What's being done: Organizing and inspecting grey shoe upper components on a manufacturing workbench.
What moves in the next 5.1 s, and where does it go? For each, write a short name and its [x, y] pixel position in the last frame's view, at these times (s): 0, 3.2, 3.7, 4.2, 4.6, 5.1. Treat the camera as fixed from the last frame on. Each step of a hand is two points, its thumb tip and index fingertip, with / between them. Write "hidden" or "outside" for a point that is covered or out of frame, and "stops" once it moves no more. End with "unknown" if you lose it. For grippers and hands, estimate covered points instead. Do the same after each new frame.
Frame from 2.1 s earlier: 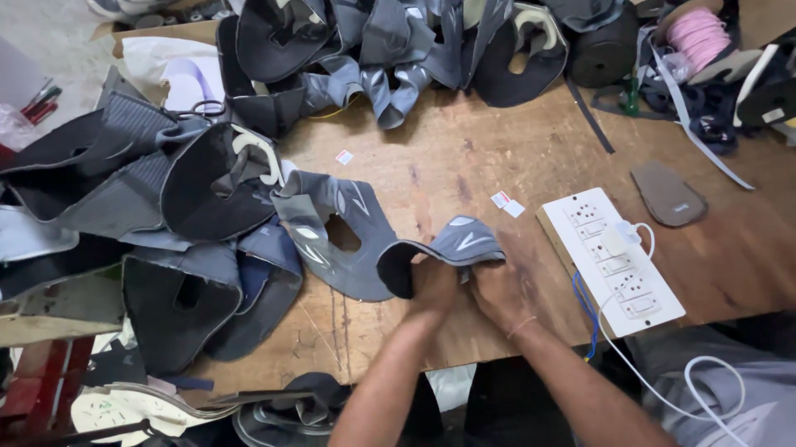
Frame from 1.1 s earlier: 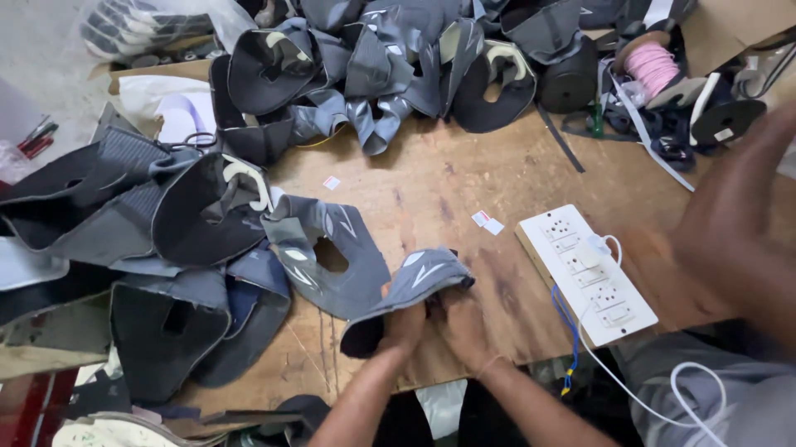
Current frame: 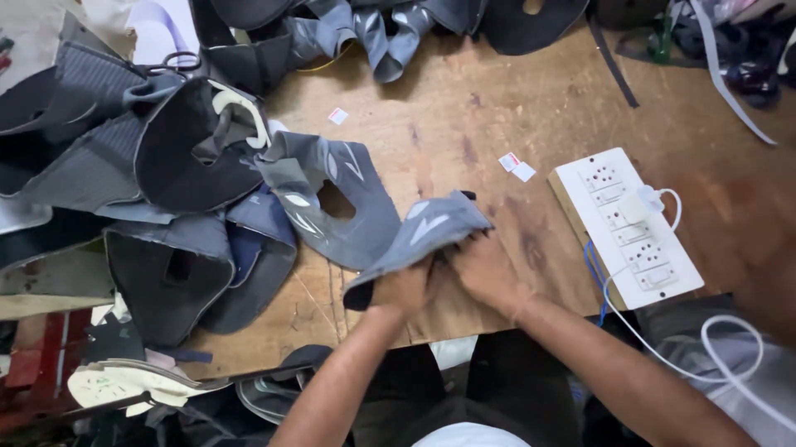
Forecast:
grey shoe upper with white logo: [333, 201] [423, 292] [481, 250] [499, 306] [509, 321] [510, 312]
left hand: [441, 270]/[435, 242] [412, 338]/[379, 305] [434, 279]/[446, 250] [420, 294]/[439, 264] [423, 296]/[421, 289] [452, 230]/[450, 226]
right hand: [451, 260]/[445, 244] [403, 317]/[393, 264] [476, 299]/[474, 278] [456, 339]/[445, 290] [469, 335]/[454, 291] [468, 325]/[449, 279]

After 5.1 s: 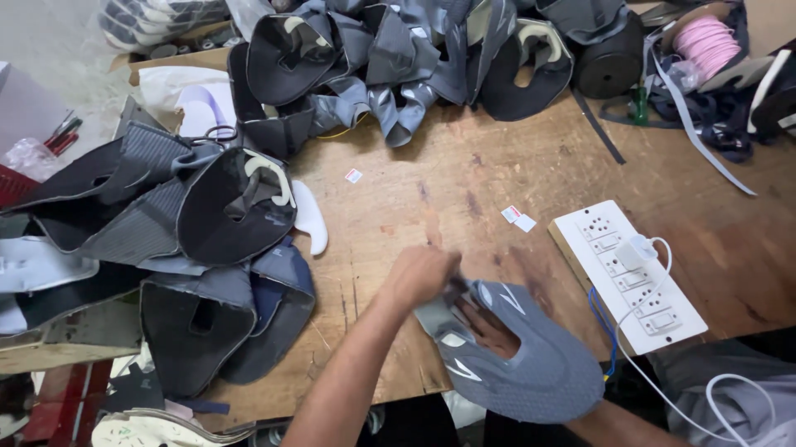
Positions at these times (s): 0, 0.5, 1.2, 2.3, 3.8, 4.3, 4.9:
grey shoe upper with white logo: [512, 350] [490, 317] [460, 297] [411, 243] [422, 252] [414, 263] [416, 296]
left hand: [452, 273]/[450, 269] [418, 308]/[433, 282] [538, 338]/[535, 329] [438, 262]/[435, 262] [435, 270]/[435, 268] [433, 280]/[429, 280] [427, 290]/[441, 296]
right hand: [471, 364]/[451, 320] [462, 331]/[445, 304] [437, 319]/[441, 303] [435, 320]/[439, 299] [427, 309]/[437, 301] [424, 357]/[432, 313] [424, 318]/[427, 298]

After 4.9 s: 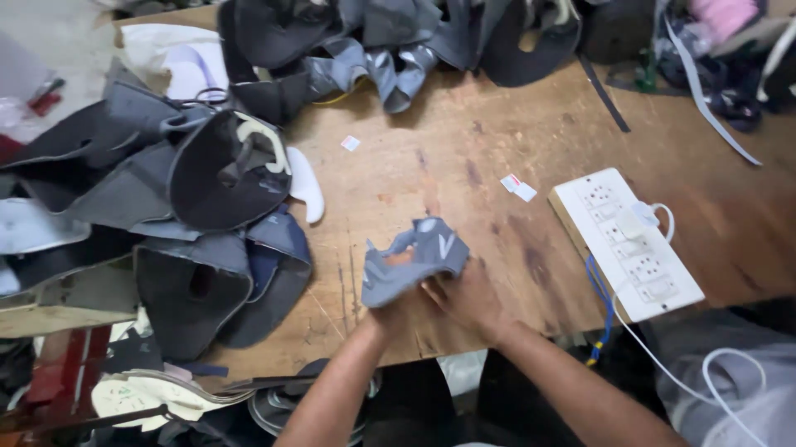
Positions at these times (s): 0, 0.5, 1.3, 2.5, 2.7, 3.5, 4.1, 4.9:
grey shoe upper with white logo: [413, 261] [419, 221] [447, 293] [451, 284] [451, 289] [436, 243] [463, 232] [461, 238]
left hand: [424, 256]/[438, 262] [432, 273]/[437, 265] [470, 338]/[467, 283] [484, 320]/[467, 271] [477, 301]/[468, 270] [457, 273]/[443, 243] [438, 231]/[430, 237] [446, 237]/[438, 237]
right hand: [421, 283]/[424, 263] [423, 231]/[446, 234] [453, 335]/[448, 292] [477, 331]/[487, 304] [480, 318]/[490, 295] [451, 316]/[444, 304] [464, 279]/[451, 258] [461, 280]/[444, 253]

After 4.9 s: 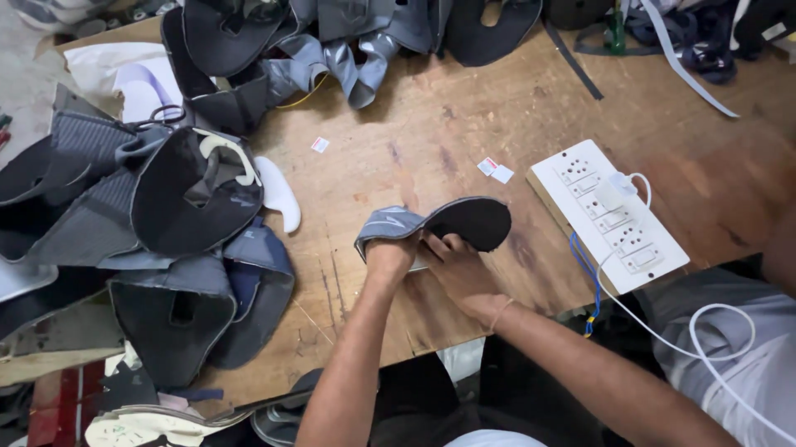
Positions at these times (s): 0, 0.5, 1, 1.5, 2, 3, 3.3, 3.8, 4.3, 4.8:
grey shoe upper with white logo: [435, 226] [431, 229] [446, 216] [458, 215] [447, 227] [440, 241] [420, 253] [423, 235] [425, 236] [430, 237]
left hand: [420, 226]/[413, 227] [418, 232]/[413, 233] [454, 256]/[436, 228] [468, 287]/[448, 241] [463, 279]/[452, 256] [461, 284]/[465, 267] [434, 258]/[428, 233] [438, 245]/[439, 222] [440, 245]/[441, 226] [441, 229]/[434, 216]
right hand: [439, 269]/[419, 243] [438, 270]/[419, 245] [453, 226]/[438, 215] [471, 229]/[458, 226] [452, 259]/[442, 241] [452, 275]/[446, 249] [444, 274]/[442, 251] [462, 238]/[462, 226] [452, 245]/[454, 229] [462, 247]/[460, 238]

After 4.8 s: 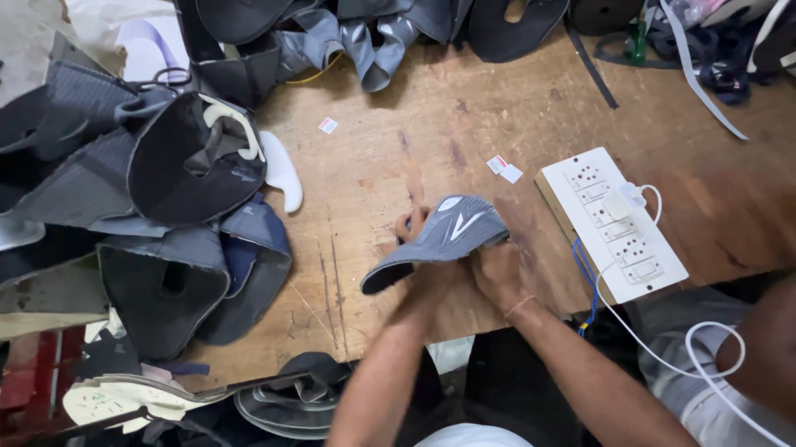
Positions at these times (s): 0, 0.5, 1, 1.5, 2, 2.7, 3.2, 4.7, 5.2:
grey shoe upper with white logo: [440, 238] [435, 257] [424, 261] [427, 263] [425, 262] [470, 240] [486, 285] hidden hidden
left hand: [453, 231]/[447, 217] [445, 257]/[453, 232] [431, 248]/[430, 236] [435, 276]/[436, 248] [440, 292]/[436, 259] [437, 297]/[422, 271] [504, 308]/[502, 288] unknown
right hand: [472, 251]/[470, 241] [472, 309]/[466, 269] [452, 269]/[451, 256] [461, 285]/[451, 267] [457, 301]/[445, 274] [462, 284]/[455, 258] [459, 295]/[450, 264] [456, 217]/[444, 199] [462, 72]/[476, 51]

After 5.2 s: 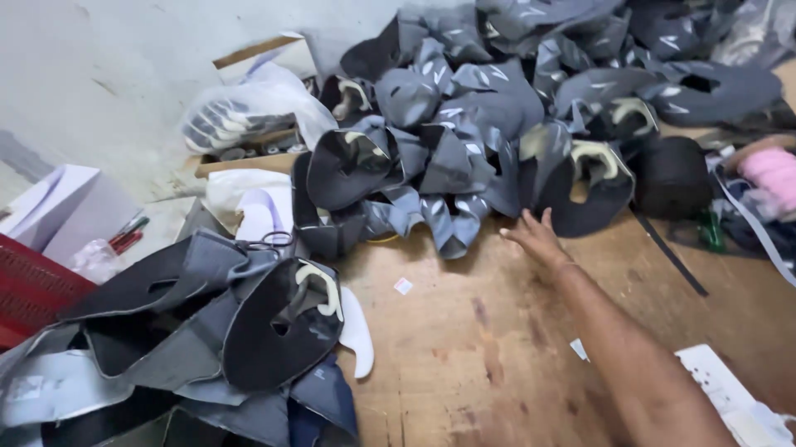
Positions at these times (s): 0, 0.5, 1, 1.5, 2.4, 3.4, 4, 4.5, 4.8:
grey shoe upper with black lining: [539, 164] [521, 301] outside outside outside outside [476, 396] [483, 386] [492, 415]
right hand: [503, 231]/[514, 211] [580, 316]/[575, 306] outside outside outside outside/[494, 422] outside outside/[492, 441] outside

